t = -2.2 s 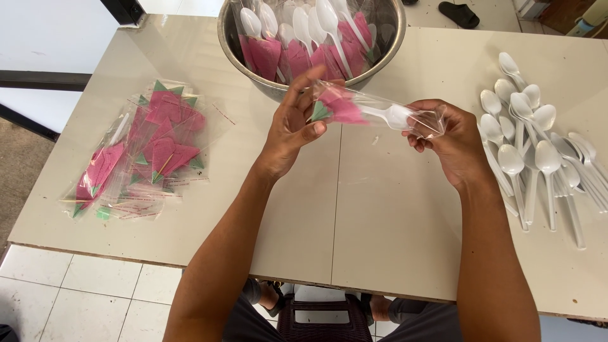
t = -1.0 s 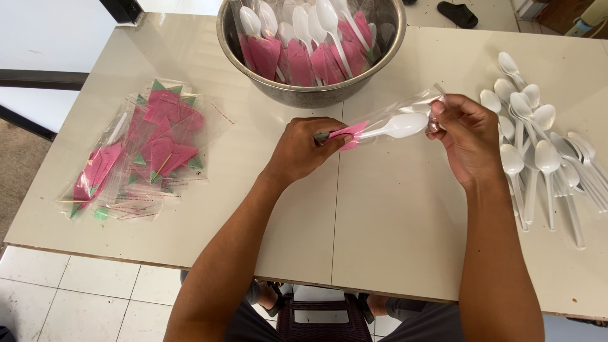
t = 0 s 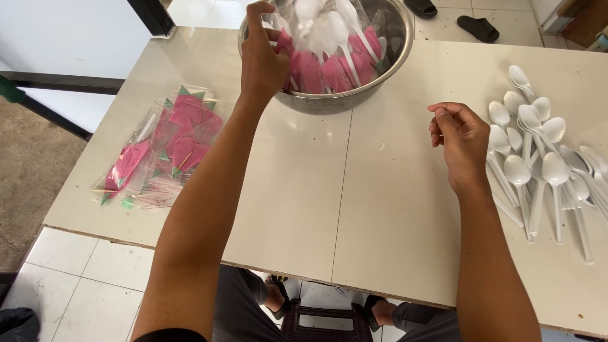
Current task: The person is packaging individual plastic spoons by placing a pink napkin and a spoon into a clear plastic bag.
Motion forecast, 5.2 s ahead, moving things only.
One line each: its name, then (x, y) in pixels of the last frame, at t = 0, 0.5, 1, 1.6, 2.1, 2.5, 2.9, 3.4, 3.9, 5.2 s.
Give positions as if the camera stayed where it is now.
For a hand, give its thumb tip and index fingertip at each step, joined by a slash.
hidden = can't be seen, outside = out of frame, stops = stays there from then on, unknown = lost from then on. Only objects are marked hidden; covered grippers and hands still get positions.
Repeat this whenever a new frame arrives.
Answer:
clear bag with pink napkin and white spoon: (302, 40) (305, 46) (288, 55) stops
clear bag with pink napkin: (188, 150) (188, 150) (190, 152) (192, 154) (295, 155) (376, 150) (362, 161) (358, 166) (326, 161) (338, 164)
left hand: (281, 42)/(273, 14) (280, 63)/(276, 25) (244, 30)/(232, 27) (209, 147)/(198, 135) (291, 150)/(305, 121) (381, 127)/(382, 124) (363, 132)/(368, 127) (362, 143)/(362, 133) (358, 120)/(365, 133) (363, 148)/(365, 141)
right hand: (440, 111)/(430, 112) (432, 116)/(421, 116) (431, 118)/(421, 118) (424, 129)/(411, 126) (413, 128)/(406, 125) (398, 133)/(384, 137) (372, 157)/(371, 159) (381, 132)/(388, 107) (379, 140)/(367, 138) (380, 136)/(377, 122)

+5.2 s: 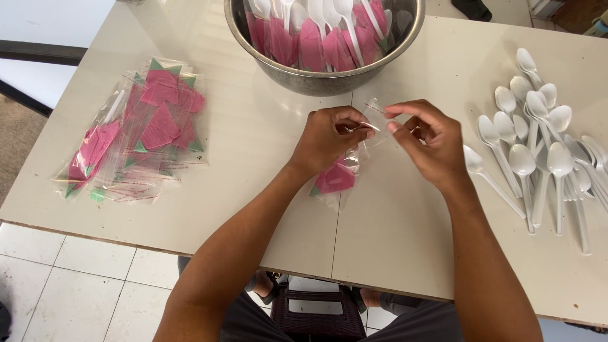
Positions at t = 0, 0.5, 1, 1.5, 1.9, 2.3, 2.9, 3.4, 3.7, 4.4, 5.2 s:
clear bag with pink napkin: (348, 157) (373, 123) (395, 97) (387, 86) (353, 90) (346, 81) (344, 82) (355, 88) (357, 91) (368, 96) (369, 100)
white plastic spoon: (490, 179) (490, 179) (490, 179) (490, 179) (490, 179) (475, 159) (475, 139) (462, 108) (456, 99) (375, 101) (378, 105)
left hand: (368, 135)/(370, 127) (356, 133)/(359, 125) (346, 112)/(344, 95) (362, 107)/(370, 75) (335, 81)/(349, 62) (316, 67)/(321, 76) (314, 71)/(324, 52) (334, 93)/(341, 56) (342, 100)/(344, 58) (353, 106)/(350, 58) (362, 115)/(355, 59)
right hand: (390, 123)/(388, 107) (413, 111)/(411, 105) (432, 103)/(427, 91) (396, 125)/(398, 108) (381, 131)/(378, 118) (453, 117)/(455, 117) (478, 118)/(476, 110) (504, 97)/(511, 99) (495, 101)/(506, 105) (429, 102)/(430, 101) (411, 116)/(411, 94)

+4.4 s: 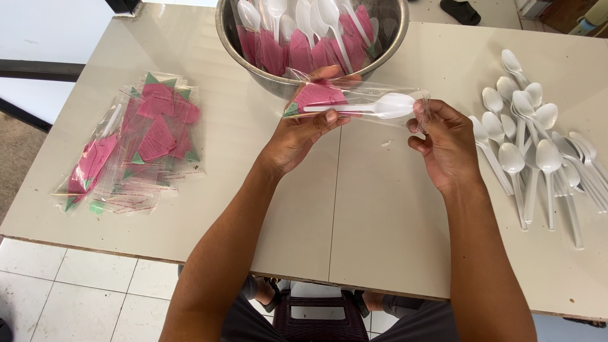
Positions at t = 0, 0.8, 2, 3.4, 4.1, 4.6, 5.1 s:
clear bag with pink napkin: (355, 103) (357, 106) (345, 57) (301, 45) stops
white plastic spoon: (363, 107) (365, 111) (349, 57) (301, 41) stops
clear bag with pink napkin: (157, 143) (157, 143) (157, 143) (146, 162) (239, 164) (364, 144) (342, 145)
left hand: (339, 113)/(335, 67) (348, 121)/(340, 68) (341, 93)/(342, 65) (167, 142)/(137, 134) (243, 137)/(241, 126) (365, 108)/(369, 108) (350, 125)/(348, 124)
right hand: (415, 106)/(415, 105) (397, 120)/(397, 99) (392, 115)/(376, 123) (396, 129)/(382, 132) (395, 126)/(384, 128) (371, 151)/(365, 152) (378, 121)/(382, 111)

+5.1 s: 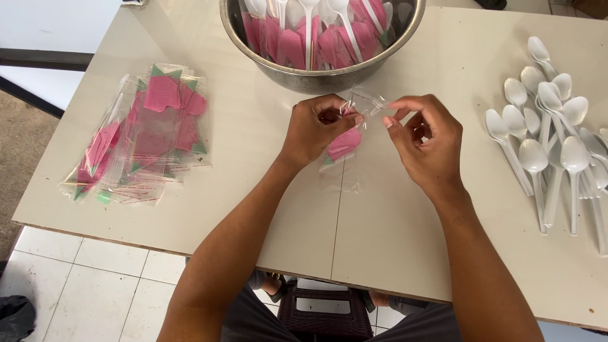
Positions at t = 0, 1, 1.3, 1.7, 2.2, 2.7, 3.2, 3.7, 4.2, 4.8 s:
clear bag with pink napkin: (346, 141) (348, 150) (350, 152) (343, 153) (352, 142) (383, 102) (389, 81) (352, 98) (354, 96) (331, 87)
left hand: (358, 119)/(355, 117) (366, 119)/(371, 109) (367, 121)/(366, 117) (361, 129)/(361, 122) (360, 139)/(361, 115) (333, 118)/(337, 104) (364, 123)/(374, 94) (339, 94)/(351, 69) (312, 82)/(319, 46) (318, 82)/(331, 63)
right hand: (387, 115)/(391, 105) (398, 118)/(385, 107) (444, 100)/(431, 91) (380, 120)/(374, 109) (386, 122)/(384, 117) (414, 103)/(414, 101) (425, 104)/(413, 98) (378, 128)/(374, 122) (394, 121)/(387, 121) (471, 96)/(431, 106)

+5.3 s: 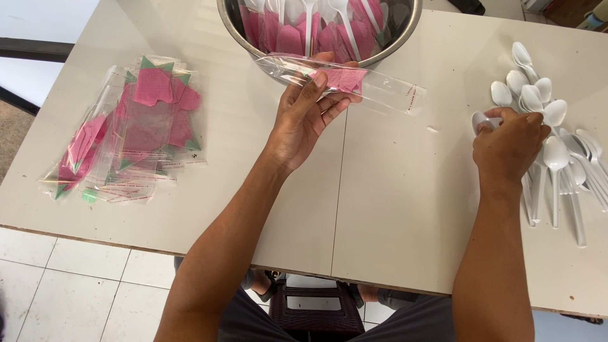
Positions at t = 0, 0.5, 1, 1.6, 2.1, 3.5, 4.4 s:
clear bag with pink napkin: (342, 82) (342, 82) (343, 81) (355, 87) (355, 87) (343, 92) (342, 105)
white plastic spoon: (488, 133) (503, 118) (472, 98) (435, 89) (391, 91) (380, 97) (337, 108)
left hand: (321, 75)/(332, 57) (321, 76)/(332, 57) (324, 81)/(328, 54) (347, 98)/(343, 59) (346, 97)/(347, 61) (326, 74)/(333, 56) (352, 91)/(357, 71)
right hand: (491, 127)/(492, 117) (511, 115)/(509, 104) (513, 100)/(525, 91) (468, 103)/(485, 93) (437, 89)/(437, 94) (414, 103)/(421, 96) (389, 116)/(396, 93)

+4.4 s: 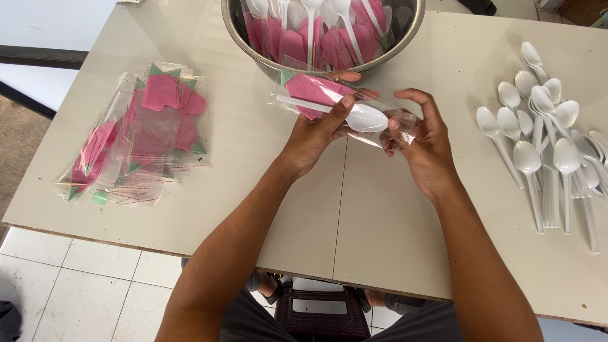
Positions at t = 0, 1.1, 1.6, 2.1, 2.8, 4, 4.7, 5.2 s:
clear bag with pink napkin: (342, 108) (408, 97) outside (291, 16) stops
white plastic spoon: (337, 111) (398, 97) outside (291, 7) stops
clear bag with pink napkin: (157, 118) (157, 118) (157, 118) (157, 118) (160, 119) (366, 143) (380, 118) (349, 143)
left hand: (350, 95)/(357, 75) (350, 108)/(359, 101) outside/(275, 37) (245, 10)/outside (155, 116)/(138, 90) (309, 128)/(317, 112) (364, 85)/(364, 80) (354, 121)/(357, 115)
right hand: (390, 120)/(397, 96) (484, 91)/(461, 71) (411, 112)/(399, 106) (414, 111)/(400, 113) (406, 121)/(395, 117) (368, 153)/(361, 140) (372, 149)/(367, 141) (378, 119)/(378, 105)

